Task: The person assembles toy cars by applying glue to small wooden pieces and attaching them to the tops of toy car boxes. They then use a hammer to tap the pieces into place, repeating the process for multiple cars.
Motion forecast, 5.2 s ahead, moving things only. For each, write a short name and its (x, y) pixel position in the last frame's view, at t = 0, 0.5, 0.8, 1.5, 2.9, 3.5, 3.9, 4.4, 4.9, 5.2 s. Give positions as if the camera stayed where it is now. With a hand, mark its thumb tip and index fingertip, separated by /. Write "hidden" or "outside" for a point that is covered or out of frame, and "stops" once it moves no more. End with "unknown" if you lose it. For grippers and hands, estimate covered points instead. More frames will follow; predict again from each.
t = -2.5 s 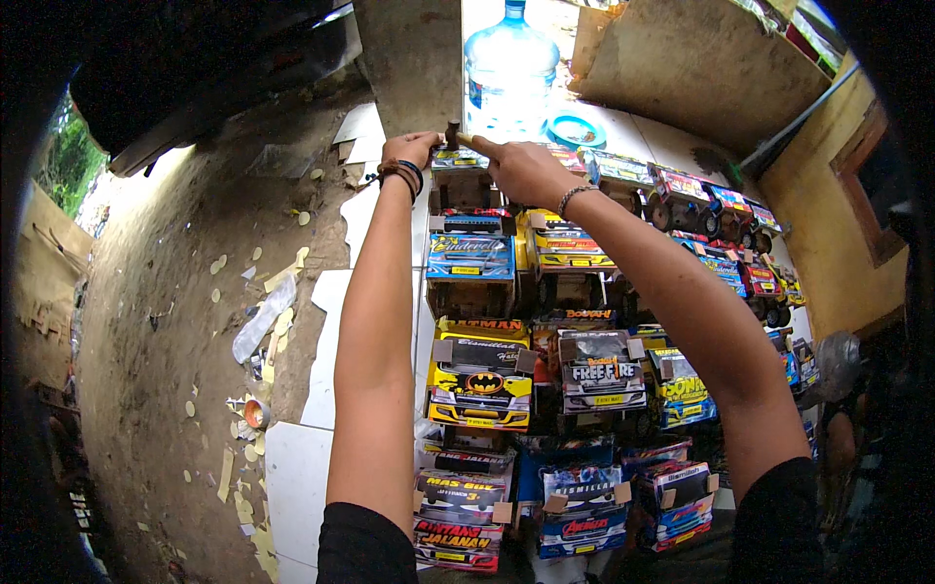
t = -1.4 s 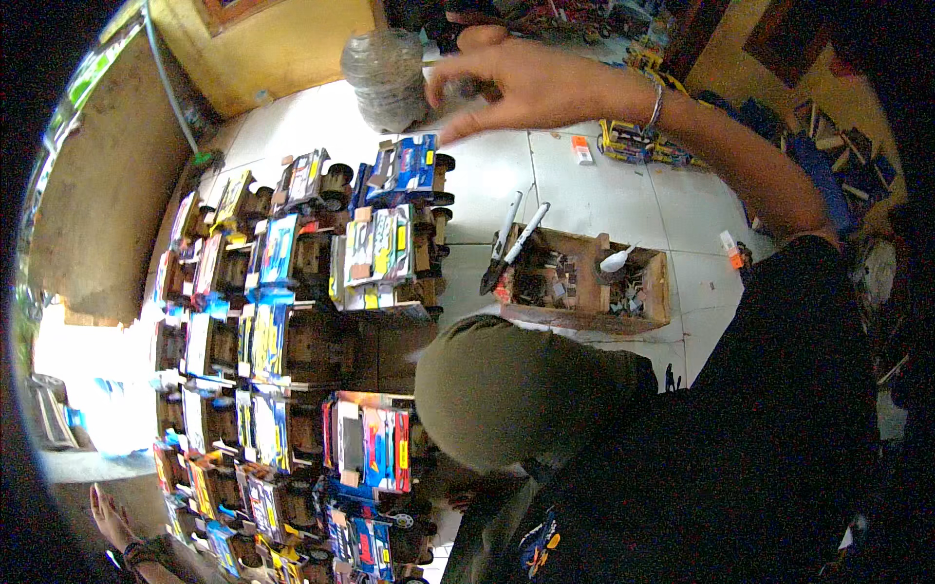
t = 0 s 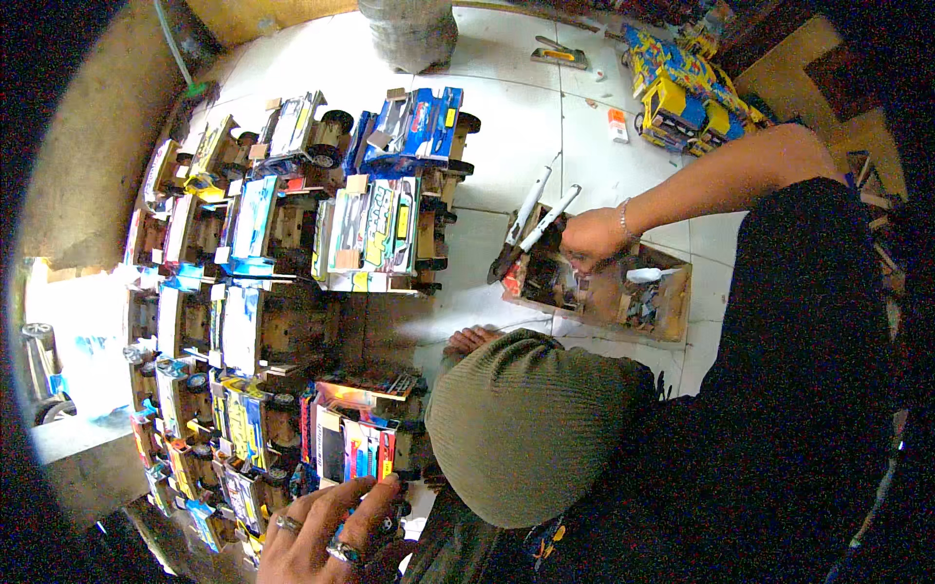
wooden-handled hammer: hidden (505, 270) (303, 324) (113, 474) (285, 197) (212, 227) (179, 331) (150, 365) (152, 362) (154, 370)
small wooden piece: hidden (480, 334) (286, 427) hidden (163, 348) (167, 341) stops
left hand: (397, 548)/(393, 485) (398, 470)/(376, 388) (304, 496)/(230, 458) unknown
right hand: (587, 269)/(586, 259) (531, 341)/(515, 313) (364, 409)/(336, 379) unknown

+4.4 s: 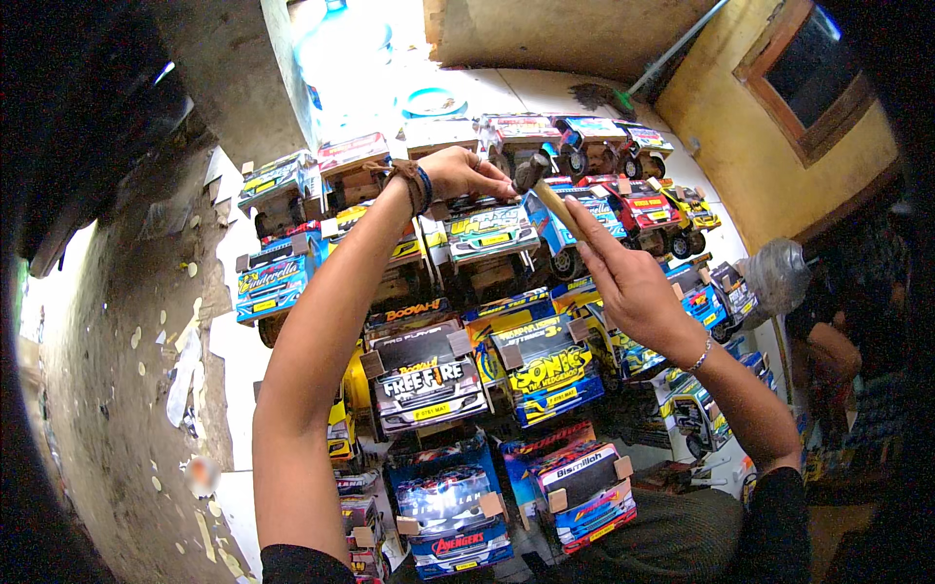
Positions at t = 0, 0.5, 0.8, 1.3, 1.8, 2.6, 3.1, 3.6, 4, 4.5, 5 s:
wooden-handled hammer: (560, 209) (550, 205) (541, 209) (548, 184) (532, 197) (832, 269) (797, 471) (743, 510) hidden hidden hidden
left hand: (508, 192)/(506, 193) (510, 192)/(507, 190) (507, 191)/(505, 188) (513, 191)/(509, 191) (511, 191)/(501, 191) (502, 170)/(492, 177) (517, 160)/(509, 153) (480, 185)/(478, 167) (455, 270)/(463, 236) (471, 283)/(474, 252) (493, 273)/(507, 234)
right hand: (584, 253)/(577, 196) (583, 255)/(569, 201) (576, 260)/(563, 203) (578, 250)/(566, 193) (575, 257)/(555, 201) (808, 291)/(812, 247) (779, 484)/(779, 472) (661, 517)/(662, 507) (639, 520)/(635, 511) (629, 518)/(633, 511) (712, 510)/(709, 505)

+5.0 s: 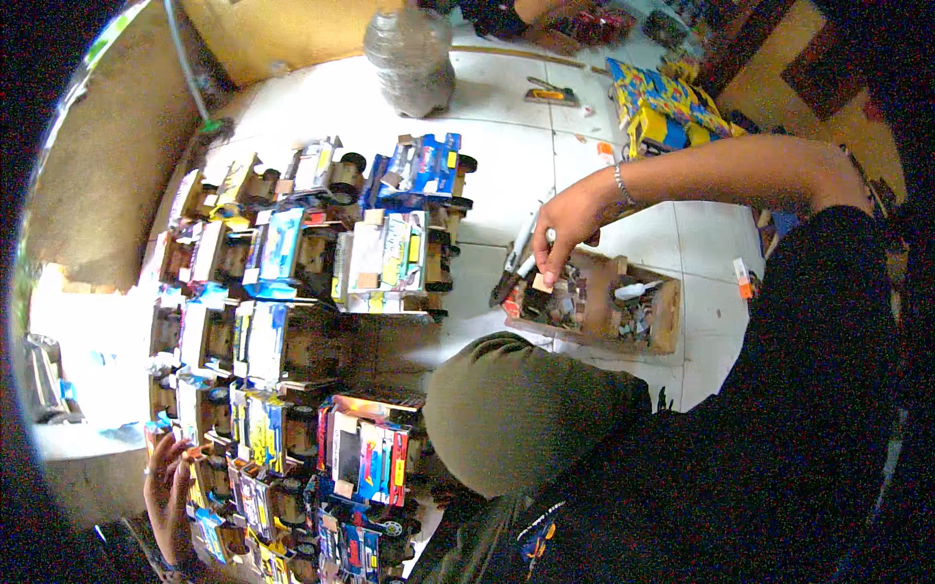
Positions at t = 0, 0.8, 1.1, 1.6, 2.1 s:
wooden-handled hammer: hidden (219, 430) (220, 411) (346, 387) hidden
small wooden piece: (542, 283) (129, 462) hidden hidden hidden
left hand: (181, 463)/(172, 435) (133, 495)/(117, 460) (129, 492)/(131, 475) (253, 490)/(245, 464) (281, 499)/(263, 457)
right hand: (551, 287)/(554, 278) (136, 464)/(143, 439) (98, 363)/(115, 366) (224, 318)/(241, 322) (469, 396)/(473, 377)

